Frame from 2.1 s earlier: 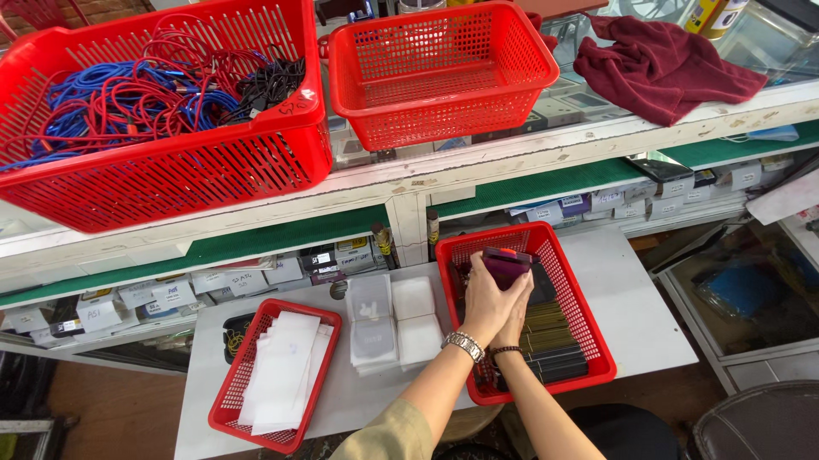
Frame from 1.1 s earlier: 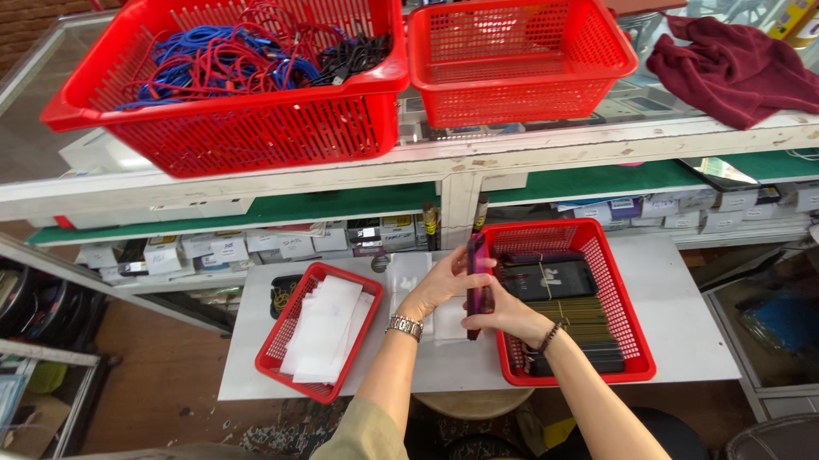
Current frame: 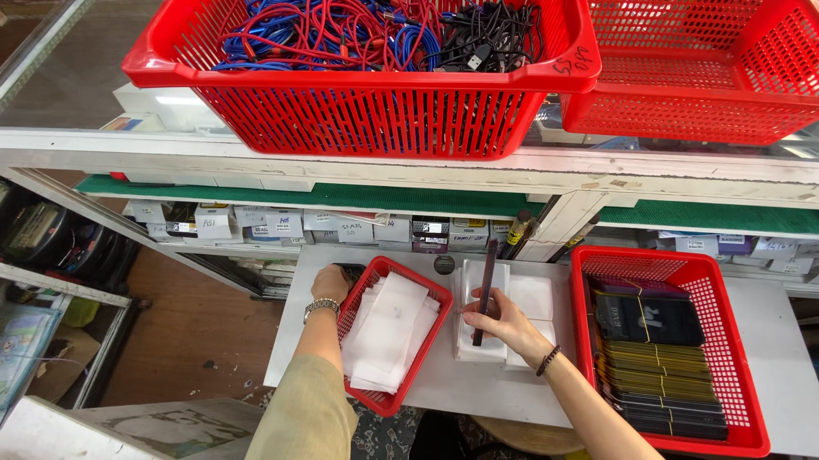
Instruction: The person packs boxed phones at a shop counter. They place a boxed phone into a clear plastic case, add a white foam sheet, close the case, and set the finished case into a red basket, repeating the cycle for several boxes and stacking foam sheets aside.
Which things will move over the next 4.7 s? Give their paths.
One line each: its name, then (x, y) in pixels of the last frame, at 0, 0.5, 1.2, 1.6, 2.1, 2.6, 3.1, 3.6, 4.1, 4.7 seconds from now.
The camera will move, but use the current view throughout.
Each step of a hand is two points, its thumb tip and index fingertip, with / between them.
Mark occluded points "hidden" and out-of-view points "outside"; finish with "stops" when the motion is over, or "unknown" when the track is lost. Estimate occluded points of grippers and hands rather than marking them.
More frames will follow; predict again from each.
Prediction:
stack of purple screen protectors: (485, 291) (489, 297) (490, 283) (506, 291) (499, 312) (498, 312) (497, 335) (497, 344) (514, 315) (631, 279)
yellow rubber band: hidden hidden (363, 247) (465, 272) (493, 283) (529, 296) (535, 305) (511, 310) (508, 298) (626, 274)
left hand: (353, 279)/(348, 277) (352, 271)/(338, 263) (380, 242)/(369, 236) (481, 268)/(488, 262) (480, 274)/(515, 282) (474, 274)/(509, 278) (480, 293)/(513, 313) (517, 315)/(507, 297) (511, 277)/(535, 287) (502, 265)/(515, 273)
right hand: (468, 314)/(474, 296) (470, 318)/(478, 299) (475, 304)/(467, 284) (484, 319)/(499, 298) (503, 326)/(529, 291) (530, 302)/(538, 296) (562, 285)/(564, 300) (516, 287)/(506, 291) (543, 307)/(531, 298) (640, 269)/(637, 271)

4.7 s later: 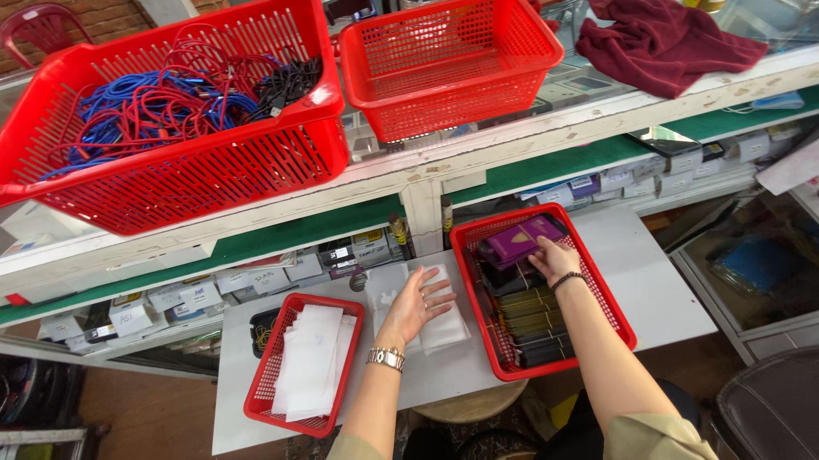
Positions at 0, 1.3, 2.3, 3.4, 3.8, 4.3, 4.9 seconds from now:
stack of sleeved screen protectors: (439, 310) (401, 304) (419, 320) (434, 310) (424, 330) stops
thin rubber band: hidden hidden (427, 306) (446, 277) (415, 293) (263, 324) hidden
left hand: (419, 267)/(438, 270) (376, 298)/(382, 294) (424, 324)/(428, 306) (446, 304)/(407, 278) (417, 299)/(417, 290) (264, 316)/(260, 316) (297, 346)/(292, 345)
right hand: (534, 229)/(534, 232) (409, 302)/(417, 286) (427, 312)/(433, 311) (452, 274)/(446, 278) (423, 291)/(419, 302) (446, 288)/(439, 285) (454, 295)/(455, 288)

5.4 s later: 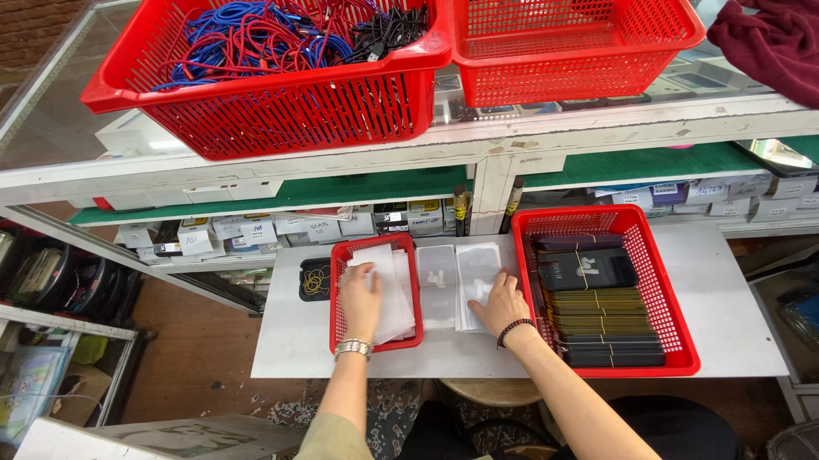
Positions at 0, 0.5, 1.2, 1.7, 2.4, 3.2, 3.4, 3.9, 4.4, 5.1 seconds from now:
white foam sleeve: hidden (473, 273) (472, 270) (479, 326) (379, 290) (360, 313) (360, 313) (360, 313) hidden hidden
black screen protector: hidden (472, 272) (470, 263) (532, 273) (583, 306) (598, 314) (598, 314) (598, 314) hidden hidden
white foam sleeve: hidden hidden hidden hidden hidden (473, 269) (475, 266) (495, 302) (381, 290) (365, 307)
black screen protector: hidden hidden hidden hidden hidden (473, 269) (475, 266) (505, 288) (585, 314) (591, 314)
left hand: (377, 271)/(371, 263) (463, 246)/(444, 235) (469, 233)/(474, 234) (503, 305)/(499, 303) (367, 267)/(356, 258) (457, 246)/(428, 229) (464, 228)/(472, 227) (511, 281)/(509, 285) (373, 257)/(361, 256) (475, 275)/(456, 250)
right hand: (470, 305)/(508, 268) (487, 285)/(492, 275) (477, 285)/(470, 274) (560, 245)/(554, 243) (562, 278)/(582, 255) (479, 271)/(487, 250) (482, 282)/(478, 271) (529, 255)/(524, 254) (613, 285)/(624, 268) (466, 303)/(503, 260)

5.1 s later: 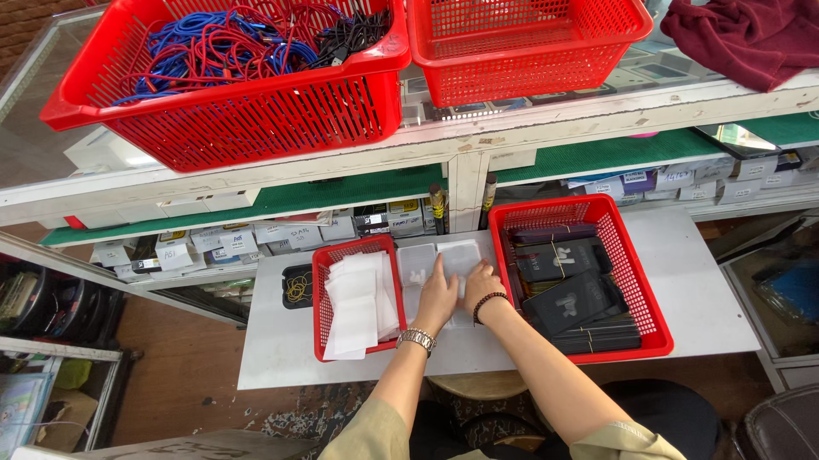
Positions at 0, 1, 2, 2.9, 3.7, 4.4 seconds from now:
white foam sleeve: (461, 271) (467, 278) (357, 310) (349, 305) (349, 305) hidden
black screen protector: (461, 271) (470, 265) (563, 308) (575, 305) (575, 305) hidden
white foam sleeve: hidden hidden hidden (475, 266) (475, 289) (373, 267)
black screen protector: hidden hidden hidden (476, 265) (474, 289) (562, 303)
left hand: (459, 272)/(440, 249) (479, 254)/(479, 253) (360, 295)/(339, 271) (428, 261)/(401, 243) (490, 282)/(481, 282) (369, 261)/(347, 263)
right hand: (453, 301)/(486, 255) (489, 239)/(489, 227) (562, 274)/(575, 248) (488, 271)/(496, 261) (508, 247)/(504, 244) (579, 291)/(601, 263)

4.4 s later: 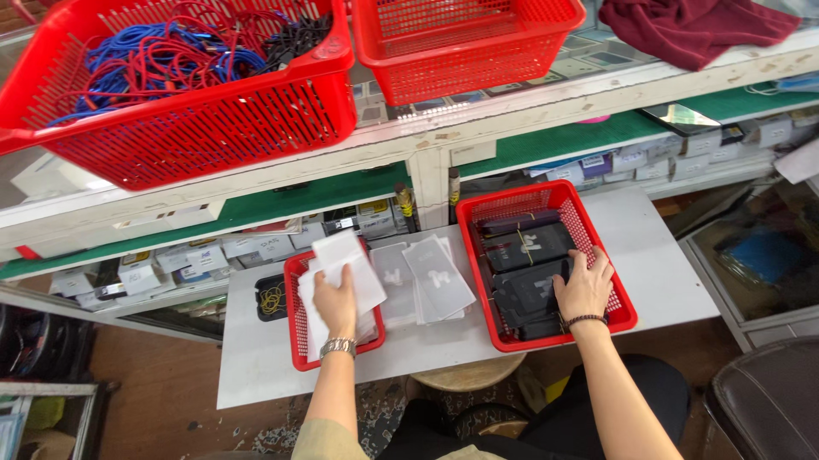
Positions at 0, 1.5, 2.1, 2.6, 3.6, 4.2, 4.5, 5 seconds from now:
white foam sleeve: (349, 272) (330, 305) (330, 305) hidden hidden hidden hidden hidden
white foam sleeve: hidden (444, 290) (446, 306) (357, 298) (327, 308) stops
black screen protector: hidden (444, 290) (476, 255) (535, 278) (539, 286) (539, 286) (539, 286) hidden
white foam sleeve: hidden hidden hidden hidden (414, 277) (435, 288) (430, 286) (433, 301)
black screen protector: hidden hidden hidden hidden (413, 277) (435, 288) (430, 286) (498, 252)
left hand: (346, 266)/(324, 270) (457, 271)/(455, 274) (459, 284)/(458, 283) (363, 270)/(358, 267) (422, 260)/(414, 258) (444, 274)/(447, 270) (443, 271)/(443, 265) (439, 290)/(437, 289)
right hand: (553, 275)/(571, 246) (475, 234)/(471, 235) (494, 225)/(496, 225) (569, 264)/(563, 244) (509, 252)/(516, 233) (459, 248)/(465, 245) (464, 249)/(465, 249) (521, 234)/(519, 232)

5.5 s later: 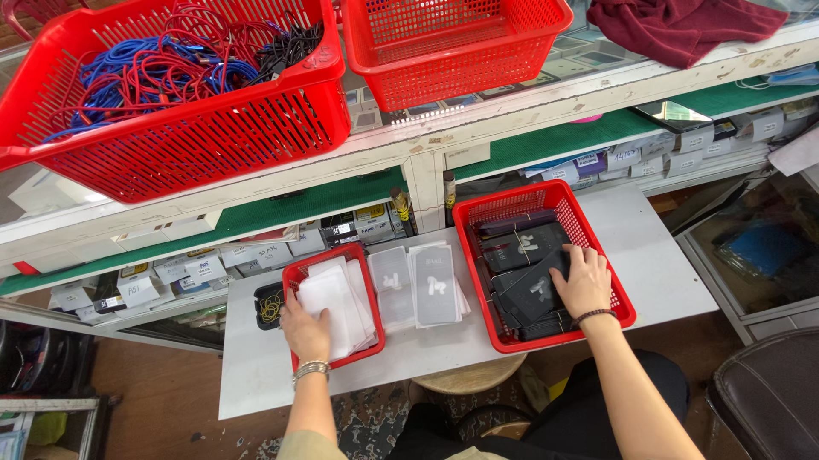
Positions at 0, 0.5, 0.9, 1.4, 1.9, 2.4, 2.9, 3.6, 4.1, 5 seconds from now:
white foam sleeve: hidden (434, 280) (436, 277) (442, 289) (360, 267) (323, 306) (321, 319) (321, 319) (321, 319) hidden
black screen protector: hidden (434, 280) (436, 277) (442, 289) (538, 277) (530, 289) (530, 289) (530, 289) (530, 289) hidden
white foam sleeve: hidden hidden hidden hidden hidden hidden (435, 283) (446, 287) (433, 301) (323, 319)
black screen protector: hidden hidden hidden hidden hidden hidden (435, 283) (446, 287) (452, 258) (528, 287)
left hand: (326, 310)/(289, 290) (445, 288)/(408, 277) (439, 281)/(431, 257) (448, 294)/(444, 288) (368, 269)/(362, 265) (372, 279)/(355, 258) (431, 268)/(408, 268) (450, 271)/(451, 259) (443, 285)/(444, 276) (439, 281)/(406, 271)
right hand: (551, 271)/(566, 247) (525, 266)/(530, 249) (479, 237)/(474, 233) (467, 255)/(466, 252) (578, 243)/(571, 234) (542, 270)/(551, 242) (516, 273)/(520, 254) (458, 241)/(458, 235) (471, 233)/(472, 222) (534, 262)/(547, 229)

